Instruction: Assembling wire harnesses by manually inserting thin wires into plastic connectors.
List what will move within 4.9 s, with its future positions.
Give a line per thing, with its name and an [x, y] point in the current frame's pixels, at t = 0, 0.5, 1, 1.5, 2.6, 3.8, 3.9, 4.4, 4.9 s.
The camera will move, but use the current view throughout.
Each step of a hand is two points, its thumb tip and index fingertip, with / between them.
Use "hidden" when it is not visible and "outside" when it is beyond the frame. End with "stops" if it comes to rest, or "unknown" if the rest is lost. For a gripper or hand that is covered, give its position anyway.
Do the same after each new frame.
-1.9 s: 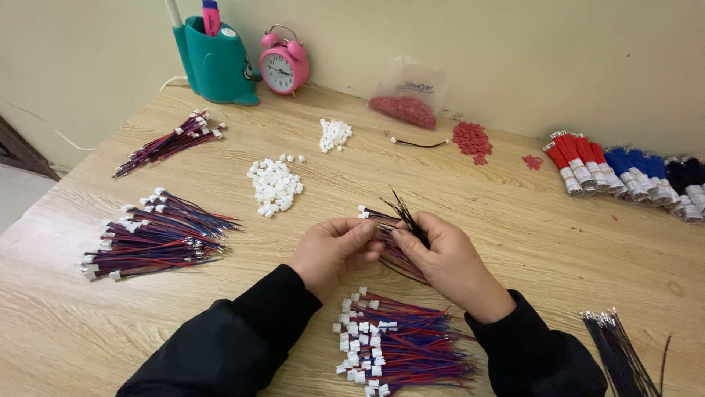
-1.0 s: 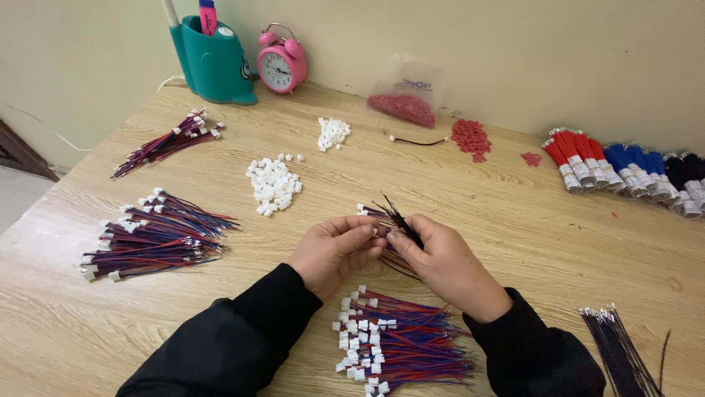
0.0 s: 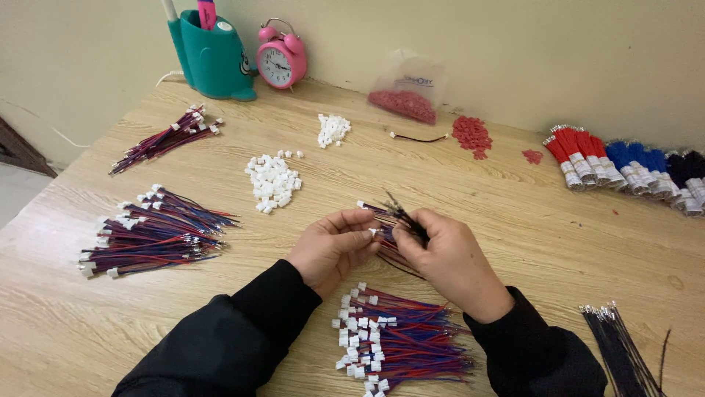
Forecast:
bunch of black wires: [409, 222] [409, 222] [406, 226] [404, 220] [483, 197] [411, 225] [410, 226] [405, 230] [411, 230]
red-blue wire harness with white connector: hidden hidden hidden hidden hidden [378, 270] [377, 257] [382, 240] [380, 240]
left hand: [372, 235]/[373, 216] [372, 234]/[370, 216] [374, 235]/[371, 218] [375, 229]/[372, 213] [393, 237]/[395, 202] [370, 274]/[377, 263] [373, 260]/[379, 247] [381, 235]/[379, 230] [377, 235]/[377, 233]
right hand: [396, 233]/[398, 232] [396, 233]/[398, 232] [392, 237]/[395, 234] [395, 228]/[395, 231] [476, 188]/[461, 192] [394, 228]/[395, 239] [394, 230]/[396, 243] [382, 229]/[388, 242] [389, 235]/[384, 227]

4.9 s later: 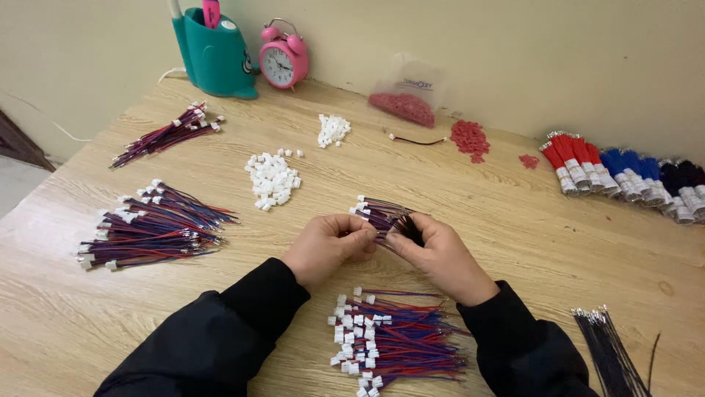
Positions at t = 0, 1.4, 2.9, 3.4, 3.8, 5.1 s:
bunch of black wires: [409, 229] [407, 231] [399, 234] [399, 267] [406, 251] [412, 230]
red-blue wire harness with white connector: [378, 239] [377, 238] [377, 238] [367, 225] hidden hidden
red-blue wire harness with white connector: hidden hidden hidden hidden [379, 258] [374, 235]
left hand: [375, 234]/[375, 233] [371, 235]/[374, 227] [371, 236]/[374, 227] [361, 227]/[363, 208] [368, 244]/[372, 230] [366, 234]/[374, 223]
right hand: [386, 234]/[382, 227] [389, 233]/[392, 231] [384, 235]/[384, 237] [391, 279]/[390, 271] [396, 263]/[399, 262] [395, 237]/[392, 233]

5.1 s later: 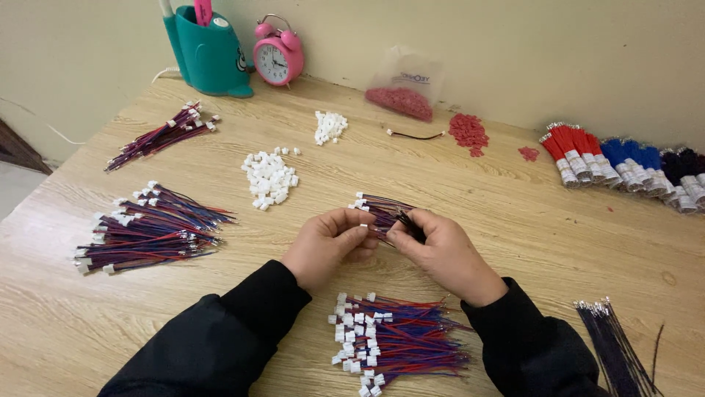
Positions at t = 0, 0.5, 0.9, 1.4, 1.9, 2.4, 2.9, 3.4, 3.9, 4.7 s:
bunch of black wires: [411, 226] [410, 227] [407, 226] [406, 228] [410, 224] [391, 284] [406, 242] [400, 235] [406, 227] [409, 227]
red-blue wire harness with white connector: hidden hidden hidden hidden hidden hidden [398, 264] [385, 241] [382, 238] [378, 234]
left hand: [365, 231]/[372, 220] [366, 232]/[374, 221] [367, 232]/[375, 222] [368, 234]/[376, 225] [369, 229]/[375, 221] [364, 230]/[369, 214] [382, 249]/[387, 240] [381, 239]/[380, 228] [376, 232]/[378, 230] [369, 233]/[375, 222]
right hand: [394, 234]/[391, 229] [390, 234]/[391, 232] [389, 235]/[391, 234] [388, 238]/[393, 240] [394, 220]/[395, 221] [389, 300]/[389, 291] [389, 250]/[390, 250] [392, 238]/[386, 246] [388, 228]/[383, 229] [391, 226]/[388, 229]

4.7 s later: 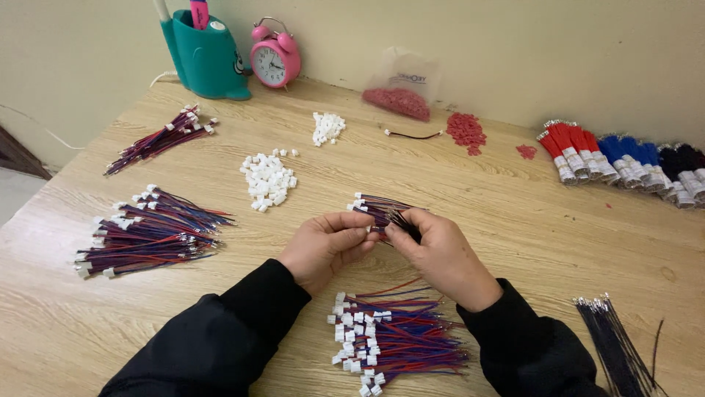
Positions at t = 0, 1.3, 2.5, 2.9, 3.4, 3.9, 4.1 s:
bunch of black wires: [405, 226] [421, 217] [396, 226] [392, 230] [404, 226] [411, 223] [410, 224]
red-blue wire harness with white connector: hidden hidden [395, 254] [392, 254] [389, 248] [380, 238] [379, 237]
left hand: [367, 233]/[372, 221] [358, 224]/[363, 212] [378, 239]/[382, 229] [377, 236]/[380, 234] [374, 235]/[376, 234] [367, 230]/[374, 226] [367, 230]/[374, 225]
right hand: [388, 226]/[385, 228] [408, 217]/[417, 228] [393, 230]/[390, 239] [388, 233]/[384, 243] [384, 221]/[378, 230] [394, 226]/[392, 227] [391, 230]/[390, 229]

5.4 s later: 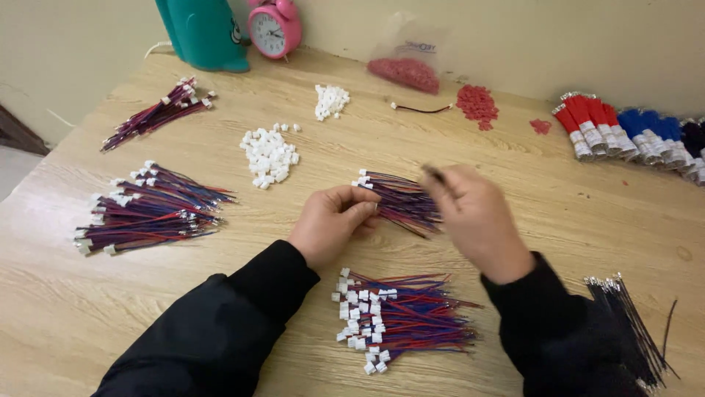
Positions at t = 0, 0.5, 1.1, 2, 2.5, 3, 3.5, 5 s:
bunch of black wires: [436, 176] [384, 262] [400, 272] [407, 199] [405, 205] [419, 200] [416, 203] [432, 180]
left hand: [371, 207]/[377, 200] [369, 206]/[377, 196] [376, 212]/[385, 202] [380, 215]/[391, 206] [383, 211]/[387, 211] [374, 207]/[382, 202] [374, 208]/[380, 194] [370, 205]/[375, 192]
right hand: [427, 179]/[424, 189] [370, 277]/[389, 275] [392, 298]/[405, 289] [404, 206]/[397, 217] [395, 211]/[392, 215] [399, 208]/[397, 207] [396, 205]/[393, 207] [422, 186]/[425, 196]

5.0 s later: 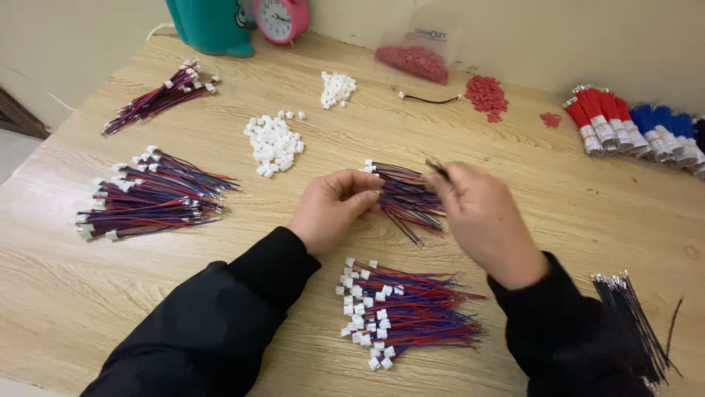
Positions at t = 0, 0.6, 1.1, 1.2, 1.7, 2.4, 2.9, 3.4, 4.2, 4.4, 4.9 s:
bunch of black wires: [441, 171] [403, 243] [424, 211] [408, 193] [406, 202] [421, 195] [422, 196] [419, 196] [399, 240] [391, 244] [425, 211]
red-blue wire harness with white connector: hidden [381, 255] [398, 219] [396, 215] [398, 215] [392, 206] [394, 206] [393, 206] [383, 199] [383, 201] hidden
red-blue wire harness with white connector: hidden [365, 261] [365, 261] [365, 261] [365, 261] [365, 261] [365, 261] [365, 261] [365, 261] [364, 260] [404, 223]
left hand: [375, 195]/[381, 183] [380, 198]/[393, 191] [392, 217]/[396, 210] [386, 215]/[391, 206] [393, 207]/[394, 203] [380, 199]/[385, 189] [384, 200]/[386, 188] [384, 199]/[387, 187] [376, 196]/[377, 180] [375, 196]/[377, 180] [383, 200]/[388, 199]
right hand: [431, 177]/[433, 188] [395, 260]/[405, 257] [409, 218]/[409, 221] [412, 201]/[405, 206] [403, 208]/[399, 214] [409, 202]/[403, 203] [406, 200]/[406, 205] [406, 200]/[404, 208] [393, 251]/[399, 253] [378, 262]/[399, 259] [416, 225]/[422, 226]

